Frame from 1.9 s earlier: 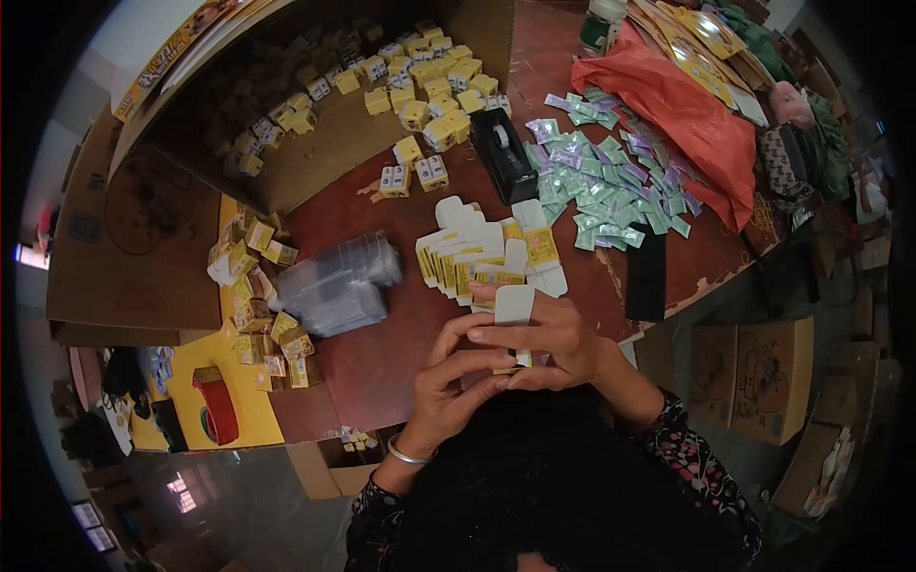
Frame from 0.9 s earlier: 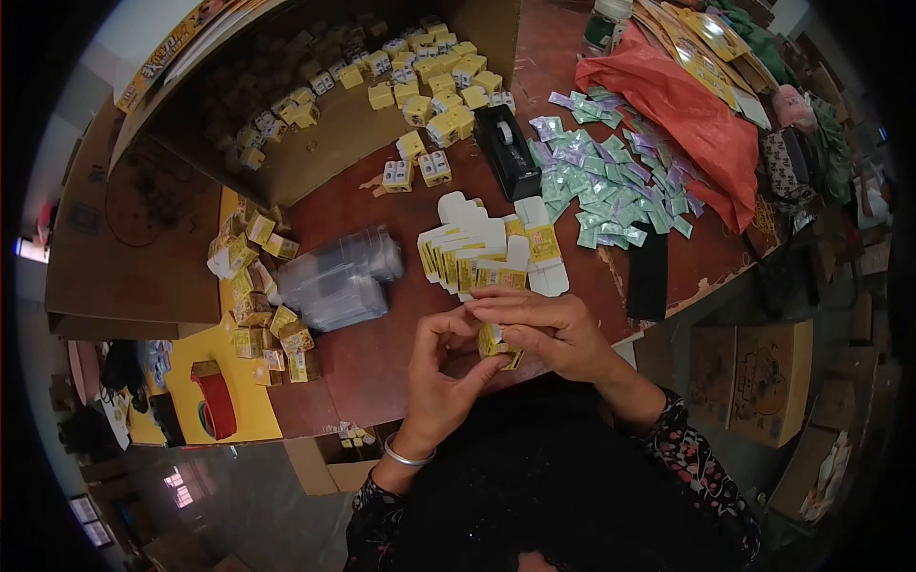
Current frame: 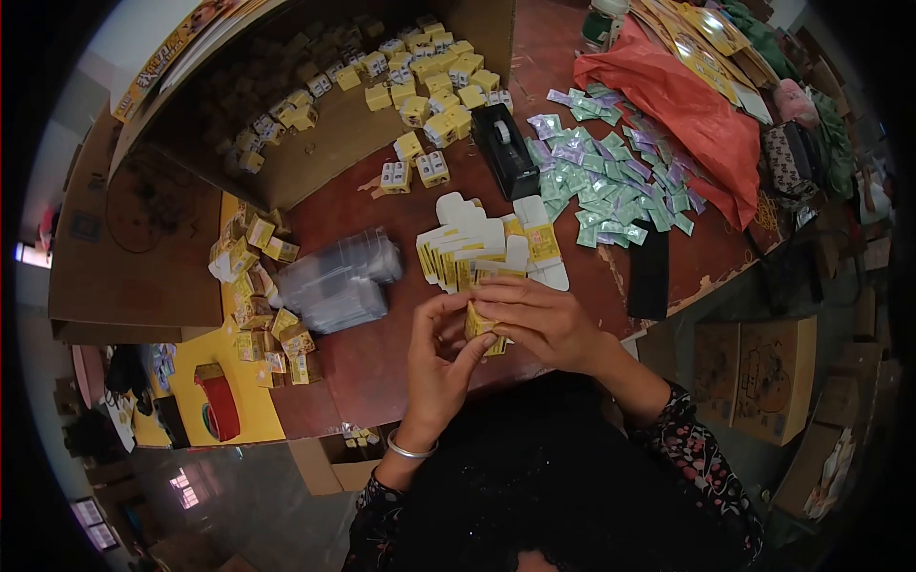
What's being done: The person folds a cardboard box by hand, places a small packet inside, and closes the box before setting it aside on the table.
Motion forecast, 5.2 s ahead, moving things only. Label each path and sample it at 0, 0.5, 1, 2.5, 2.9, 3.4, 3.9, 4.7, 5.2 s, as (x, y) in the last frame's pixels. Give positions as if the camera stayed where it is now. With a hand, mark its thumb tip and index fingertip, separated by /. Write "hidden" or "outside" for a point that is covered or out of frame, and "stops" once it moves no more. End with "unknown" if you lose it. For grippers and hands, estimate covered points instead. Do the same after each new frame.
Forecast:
small yellow cardboard box: (485, 329) (467, 328) (266, 259) (309, 239) stops
small yellow cardboard box: (499, 275) (499, 275) (499, 275) (514, 356) (505, 359) (502, 351) (499, 347) (499, 340) (499, 349)
left hand: (490, 336)/(468, 303) (489, 333)/(483, 313) (282, 258)/(267, 244) (517, 390)/(514, 357) (508, 375)/(478, 350) (497, 371)/(467, 344) (498, 369)/(469, 341) (501, 360)/(494, 333) (494, 367)/(475, 312)
right hand: (498, 332)/(481, 309) (495, 331)/(494, 321) (555, 274)/(552, 256) (518, 381)/(496, 324) (507, 370)/(492, 342) (509, 369)/(499, 340) (515, 352)/(500, 334) (514, 361)/(508, 336) (527, 363)/(510, 296)

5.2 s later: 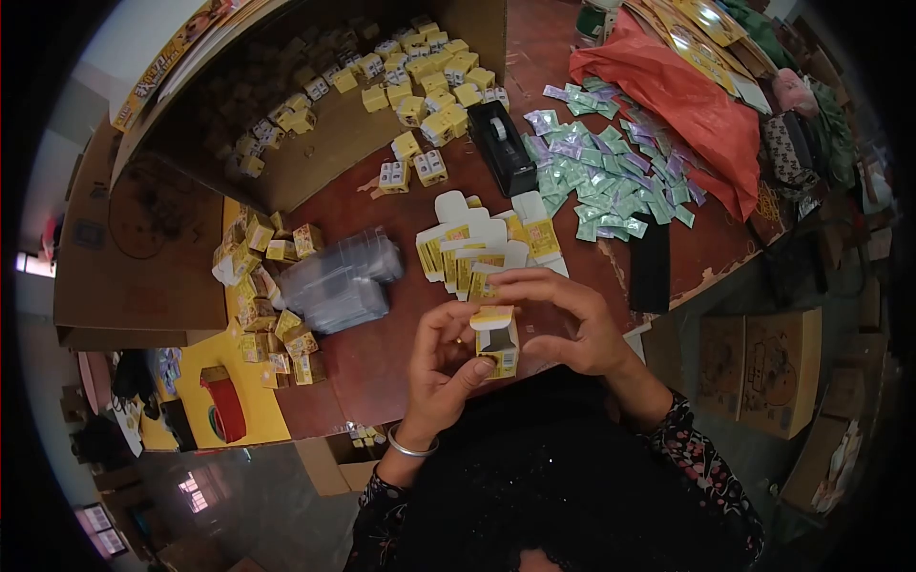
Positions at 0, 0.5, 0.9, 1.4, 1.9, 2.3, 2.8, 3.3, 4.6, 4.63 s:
small yellow cardboard box: (495, 345) (501, 354) (494, 349) (495, 353) (496, 346) (493, 342) (498, 328) (484, 333) (478, 353) (478, 353)
left hand: (491, 363)/(471, 308) (491, 369)/(481, 326) (488, 366)/(470, 336) (488, 366)/(479, 341) (497, 362)/(487, 327) (491, 358)/(487, 336) (506, 362)/(495, 357) (479, 353)/(465, 308) (463, 333)/(482, 292) (462, 333)/(482, 291)
right hand: (524, 358)/(505, 291) (514, 361)/(512, 326) (510, 361)/(512, 327) (507, 362)/(513, 340) (508, 343)/(508, 327) (509, 358)/(512, 346) (511, 353)/(511, 312) (508, 344)/(511, 292) (496, 346)/(488, 332) (496, 345)/(488, 331)

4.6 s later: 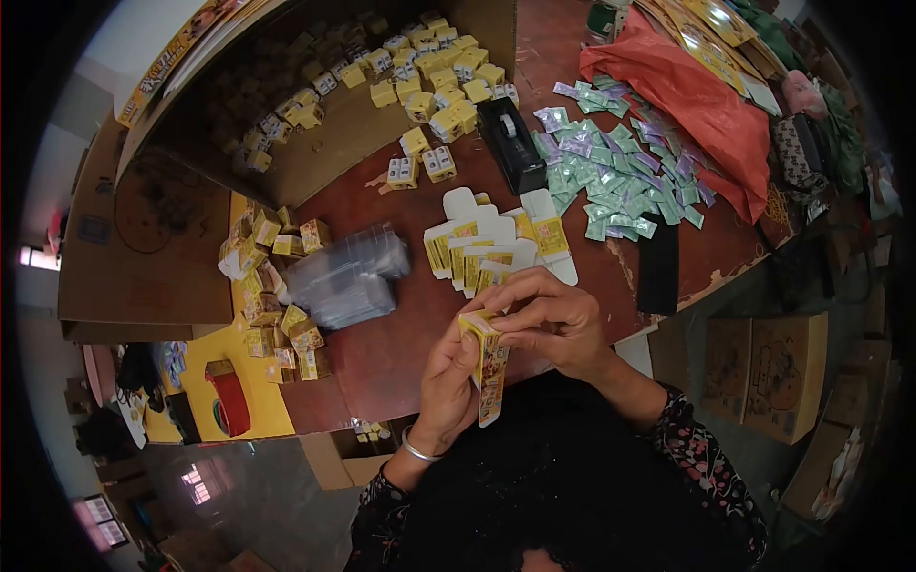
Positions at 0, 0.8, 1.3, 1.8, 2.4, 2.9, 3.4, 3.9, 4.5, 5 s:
small yellow cardboard box: (485, 352) (477, 340) (494, 334) (461, 347) (495, 315) (498, 320) (507, 339) (505, 340) (489, 335) (494, 337)
small green sachet: (597, 229) (597, 229) (597, 229) (597, 229) (584, 230) (510, 315) hidden hidden hidden hidden
left hand: (469, 332)/(490, 290) (486, 357)/(470, 319) (497, 373)/(485, 313) (463, 378)/(447, 325) (492, 345)/(473, 290) (497, 348)/(476, 299) (507, 368)/(503, 326) (499, 361)/(476, 335) (496, 348)/(471, 318) (500, 349)/(478, 316)
right hand: (503, 345)/(496, 331) (505, 356)/(499, 312) (498, 332)/(498, 303) (619, 234)/(622, 228) (600, 236)/(606, 226) (515, 308)/(513, 294) (514, 378)/(498, 308) (501, 358)/(492, 328) (497, 334)/(489, 311) (500, 320)/(506, 314)

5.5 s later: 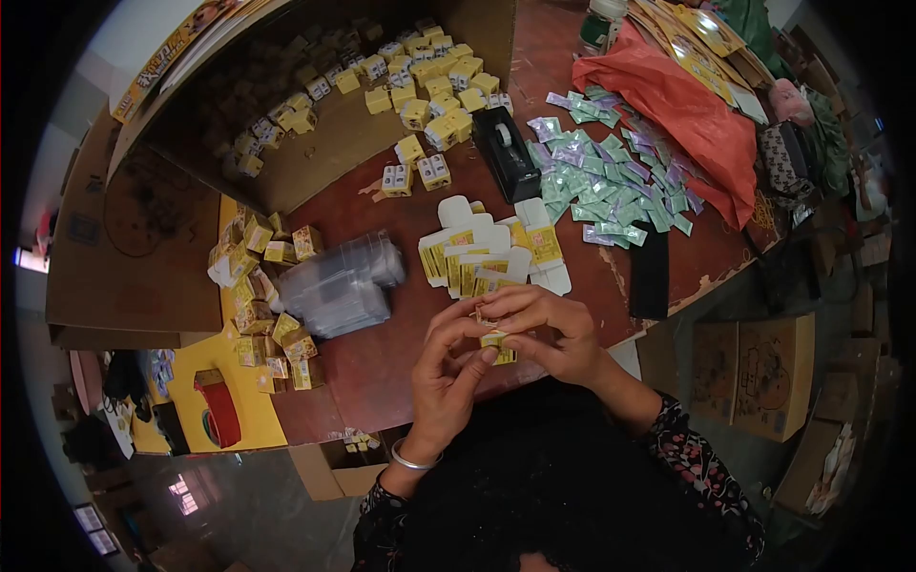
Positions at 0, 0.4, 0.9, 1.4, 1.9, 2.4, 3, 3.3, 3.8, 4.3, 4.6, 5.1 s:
small yellow cardboard box: (497, 343) (487, 332) (282, 299) (288, 244) stops
small yellow cardboard box: (495, 283) (495, 283) (495, 283) (500, 331) (498, 337) (513, 371) (493, 358) (494, 357) (491, 362) (507, 330) (481, 312) (481, 321)
left hand: (494, 353)/(489, 326) (479, 352)/(476, 336) (301, 291)/(275, 268) (488, 338)/(480, 320) (506, 370)/(478, 319) (515, 395)/(500, 354) (501, 375)/(467, 324) (505, 374)/(473, 320) (499, 366)/(472, 325) (466, 344)/(405, 265) (491, 341)/(453, 285) (491, 347)/(460, 294)
right hand: (503, 345)/(500, 329) (493, 343)/(485, 330) (530, 296)/(535, 265) (521, 323)/(524, 316) (525, 365)/(513, 289) (506, 374)/(486, 341) (502, 364)/(480, 337) (504, 348)/(482, 327) (502, 363)/(478, 338) (526, 349)/(521, 310) (512, 350)/(507, 316) (630, 239)/(640, 232)

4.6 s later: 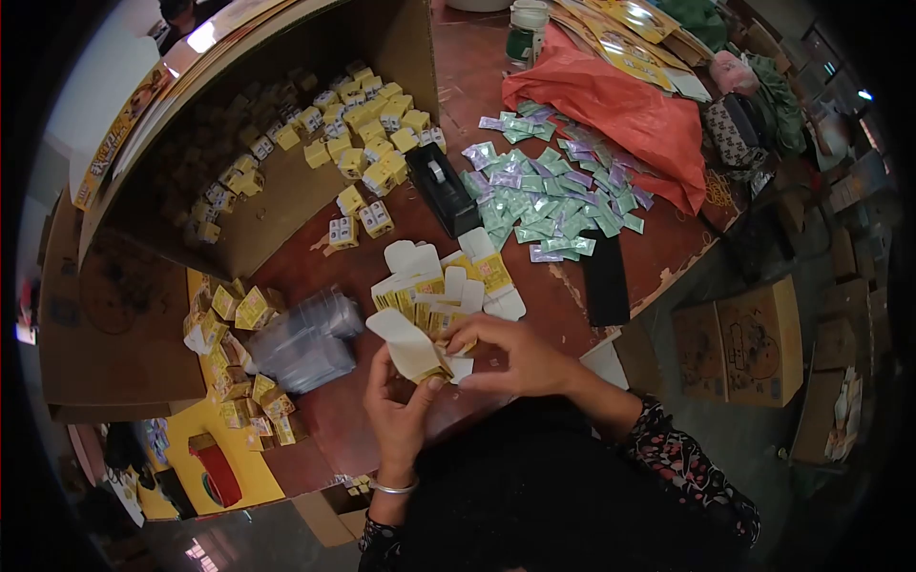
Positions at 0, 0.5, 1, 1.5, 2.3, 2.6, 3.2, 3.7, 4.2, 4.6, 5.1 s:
small yellow cardboard box: (421, 359) (425, 366) (447, 366) (451, 373) (462, 403) (457, 392) (452, 388) (447, 394) (432, 381) (240, 350) (236, 363)
small green sachet: (582, 246) (581, 248) (474, 349) (454, 373) hidden hidden hidden hidden hidden hidden hidden
left hand: (444, 380)/(402, 331) (446, 385)/(409, 339) (462, 388)/(425, 335) (465, 391)/(418, 344) (475, 413)/(461, 392) (466, 402)/(426, 376) (471, 399)/(426, 370) (459, 400)/(424, 378) (440, 382)/(433, 371) (256, 360)/(245, 351) (427, 354)/(413, 343)
right hand: (467, 385)/(456, 353) (578, 251)/(588, 241) (493, 336)/(485, 323) (457, 358)/(459, 351) (464, 416)/(436, 367) (459, 407)/(430, 368) (459, 382)/(435, 366) (456, 395)/(431, 375) (452, 378)/(436, 364) (488, 308)/(483, 261) (468, 333)/(477, 314)

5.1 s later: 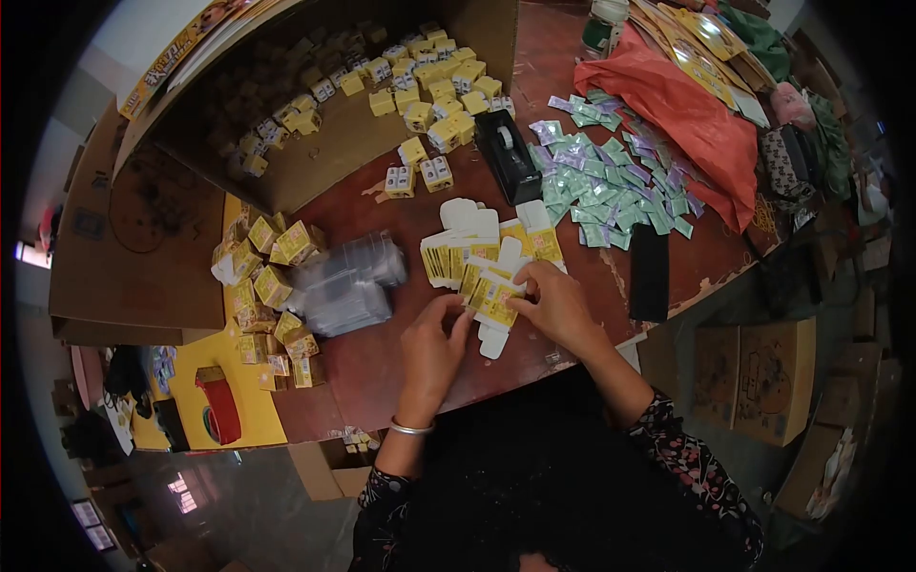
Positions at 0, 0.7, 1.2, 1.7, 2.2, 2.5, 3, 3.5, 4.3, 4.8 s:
small yellow cardboard box: (495, 300) (503, 331) (511, 362) (520, 376) (505, 369) (498, 365) (502, 362) (496, 361) (490, 319) (492, 328)
left hand: (470, 315)/(458, 301) (485, 350)/(476, 344) (505, 386)/(487, 351) (515, 396)/(519, 364) (498, 384)/(470, 334) (496, 381)/(467, 325) (503, 377)/(480, 319) (493, 366)/(483, 339) (491, 347)/(459, 292) (490, 355)/(472, 305)
right hand: (513, 301)/(525, 284) (525, 316)/(525, 300) (539, 340)/(536, 314) (517, 391)/(494, 340) (506, 376)/(484, 344) (502, 371)/(481, 347) (507, 346)/(492, 336) (506, 360)/(489, 331) (511, 357)/(508, 316) (594, 245)/(595, 232)

